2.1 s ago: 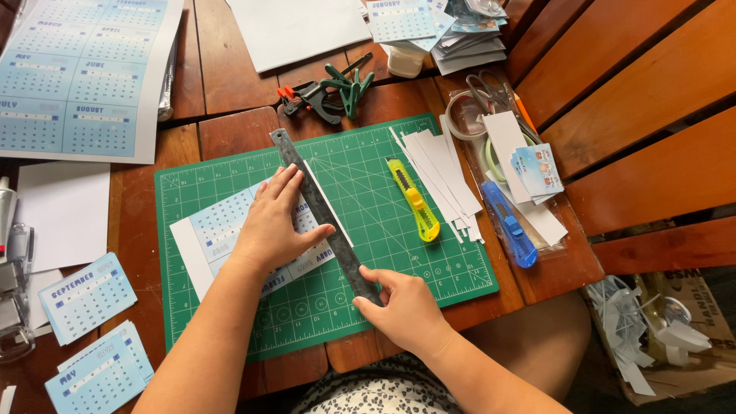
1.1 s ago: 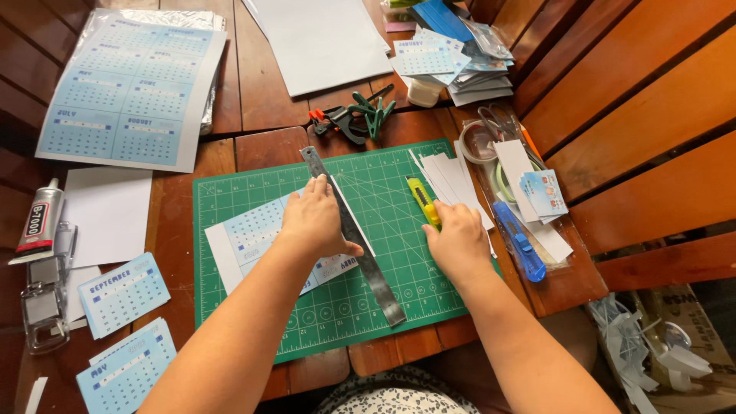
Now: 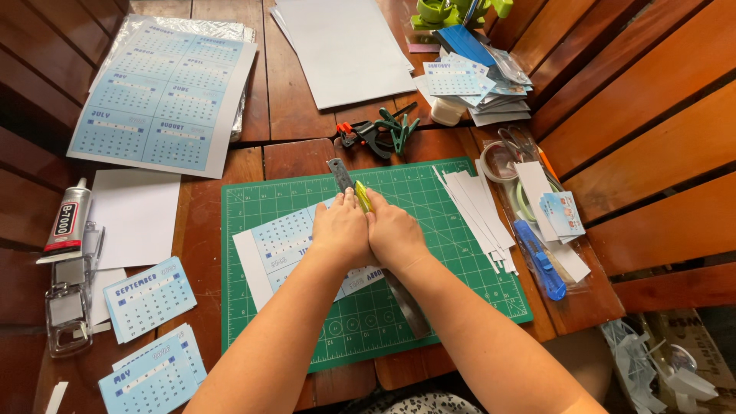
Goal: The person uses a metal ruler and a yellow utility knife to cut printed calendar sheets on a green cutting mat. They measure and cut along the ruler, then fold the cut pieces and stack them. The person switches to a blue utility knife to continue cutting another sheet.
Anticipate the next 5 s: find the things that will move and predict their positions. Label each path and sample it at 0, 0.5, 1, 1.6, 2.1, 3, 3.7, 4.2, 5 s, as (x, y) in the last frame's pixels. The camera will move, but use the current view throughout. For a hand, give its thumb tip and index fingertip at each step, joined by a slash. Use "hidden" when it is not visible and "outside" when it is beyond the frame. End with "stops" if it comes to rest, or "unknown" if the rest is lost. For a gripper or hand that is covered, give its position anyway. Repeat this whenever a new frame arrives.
yellow utility knife: (365, 200) (363, 200) (367, 207) (379, 228) (391, 249) (413, 289) (409, 219) (448, 205) (359, 184)
thin white paper strip: (381, 227) (381, 227) (381, 227) (381, 227) (381, 227) (381, 227) (381, 192) (398, 197) (412, 192)
left hand: (380, 230)/(359, 198) (382, 223)/(361, 198) (378, 227)/(359, 198) (384, 254)/(356, 197) (394, 266)/(356, 198) stops
right hand: (369, 214)/(366, 191) (371, 215)/(364, 194) (375, 224)/(369, 202) (390, 246)/(382, 222) (404, 271)/(393, 245) (424, 317)/(416, 286) (411, 237)/(398, 211) (453, 230)/(441, 209) (364, 207)/(368, 202)

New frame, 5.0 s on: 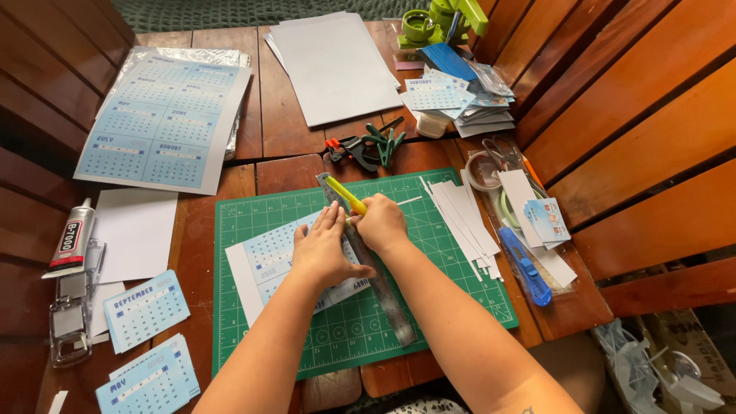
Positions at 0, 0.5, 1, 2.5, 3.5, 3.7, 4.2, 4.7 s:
metal ruler: (365, 256) (365, 257) (364, 257) (364, 255) (399, 224) (395, 223) (402, 222) (417, 220)
yellow utility knife: (347, 197) (361, 200) (366, 201) (392, 248) (442, 247) (439, 246) (446, 244) (454, 246)
January–April calendar sheet: (299, 265) (299, 265) (299, 265) (300, 264) (306, 264) (306, 264) (303, 262) (306, 223)
thin white paper strip: (400, 204) (377, 212) (362, 213) (440, 227) stops
wide white paper strip: (245, 283) (245, 283) (245, 283) (245, 283) (237, 261) (236, 261) (231, 255) (373, 263)
left hand: (378, 273)/(342, 211) (378, 274)/(340, 209) (378, 275)/(340, 210) (360, 265)/(333, 203) (344, 251)/(317, 205) (345, 252)/(319, 205) (343, 231)/(330, 205) (242, 231)/(210, 207)
right hand: (354, 219)/(357, 214) (368, 216)/(369, 204) (372, 217)/(381, 213) (368, 294)/(398, 271) (410, 278)/(418, 264) (406, 275)/(415, 261) (412, 273)/(421, 260) (427, 269)/(434, 257)

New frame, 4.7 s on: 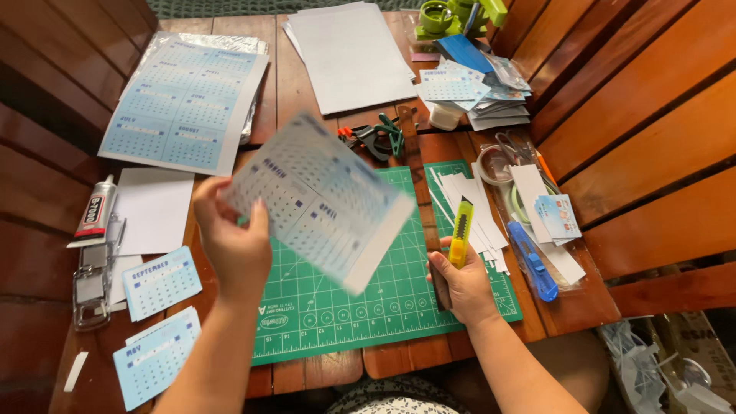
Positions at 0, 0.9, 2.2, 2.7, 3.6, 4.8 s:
metal ruler: (425, 207) (377, 238) (377, 247) stops
yellow utility knife: (461, 233) (421, 260) (428, 288) stops
January–April calendar sheet: (316, 201) (318, 251) (325, 243) stops
wide white paper strip: (379, 244) (371, 215) (377, 218) stops
left hand: (254, 207)/(224, 181) (301, 309)/(285, 287) (374, 241)/(347, 196) (378, 247)/(346, 192) stops
right hand: (433, 256)/(441, 244) (405, 283)/(404, 272) (420, 314)/(418, 300) (420, 315)/(419, 304) (421, 313)/(419, 304) (427, 312)/(422, 307)

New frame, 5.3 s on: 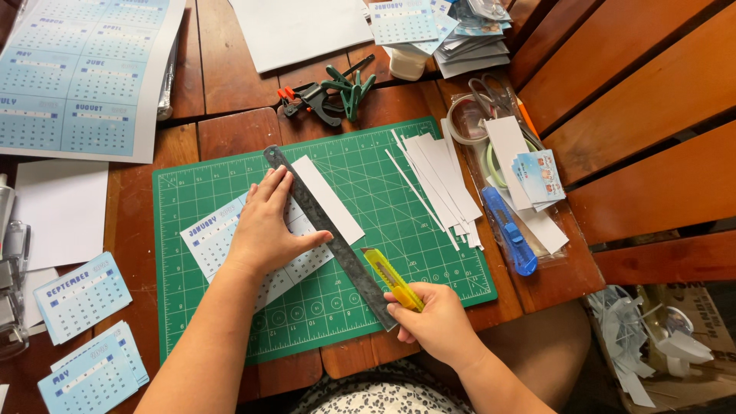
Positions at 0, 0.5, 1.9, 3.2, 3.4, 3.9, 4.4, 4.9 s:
yellow utility knife: (392, 281) (392, 281) (300, 174) (300, 188) (302, 193) (315, 208) (329, 231) (350, 257)
January–April calendar sheet: (270, 233) (271, 233) (260, 239) stops
left hand: (329, 238)/(288, 172) (330, 238)/(288, 172) (325, 229)/(287, 174) (301, 206)/(284, 175) (309, 217)/(285, 176) (328, 241)/(287, 173) (339, 248)/(286, 175) (342, 251)/(287, 172)
right hand: (389, 306)/(384, 300) (389, 307)/(383, 301) (308, 191)/(304, 164) (310, 200)/(303, 178) (312, 205)/(303, 183) (327, 221)/(316, 198) (344, 249)/(333, 226) (366, 277)/(355, 249)

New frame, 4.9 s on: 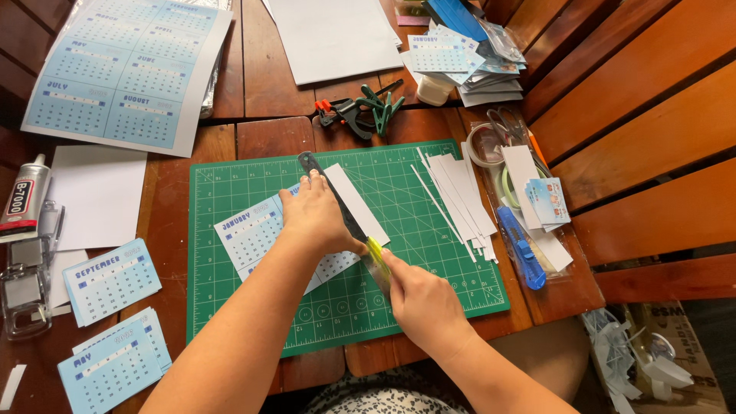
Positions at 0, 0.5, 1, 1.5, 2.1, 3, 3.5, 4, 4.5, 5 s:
metal ruler: (353, 236) (357, 239) (359, 240) (359, 241) (358, 241) (351, 226) (347, 227) (347, 239) (393, 188) (339, 250)
yellow utility knife: (379, 260) (397, 274) (393, 193) (370, 192) (494, 181) (396, 261) (394, 262) (404, 263) (464, 247) (391, 271)
January–April calendar sheet: (290, 237) (291, 237) (291, 238) (289, 238) (289, 237) (295, 247) (289, 249) (287, 247) (327, 223) (328, 229)
wide white paper strip: (358, 205) (358, 205) (358, 205) (353, 203) (477, 190) stops
left hand: (371, 254)/(323, 177) (371, 256)/(322, 176) (371, 254)/(320, 179) (370, 254)/(320, 180) (369, 254)/(321, 179) (277, 242)/(243, 211) (246, 241)/(209, 200) (255, 275)/(235, 233) (304, 255)/(275, 212) (312, 263)/(279, 231)
right hand: (395, 279)/(384, 253) (414, 297)/(404, 271) (391, 218)/(393, 211) (369, 214)/(377, 211) (486, 203)/(495, 198) (391, 303)/(402, 275) (389, 303)/(398, 274) (394, 296)/(396, 281) (437, 272)/(442, 263) (376, 302)/(381, 293)

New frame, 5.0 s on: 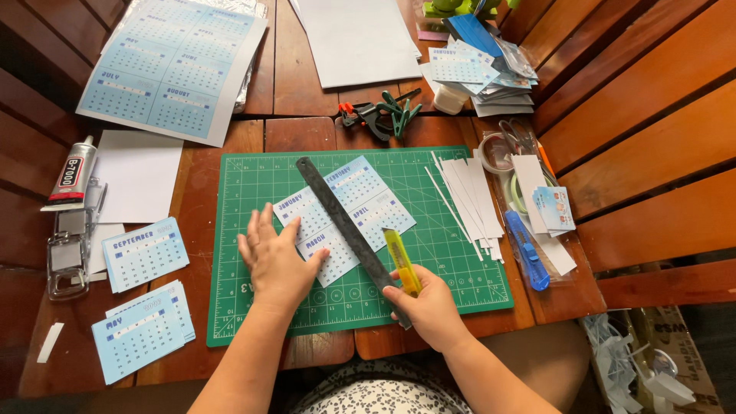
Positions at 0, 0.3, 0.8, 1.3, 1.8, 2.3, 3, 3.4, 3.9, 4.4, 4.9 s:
yellow utility knife: (401, 262) (398, 261) (417, 279) (423, 280) (422, 284) (420, 284) stops
left hand: (327, 251)/(299, 219) (358, 239)/(333, 186) (356, 239)/(324, 188) stops
right hand: (385, 289)/(391, 282) (383, 287)/(389, 276) (408, 304)/(405, 293) (415, 303)/(410, 298) stops

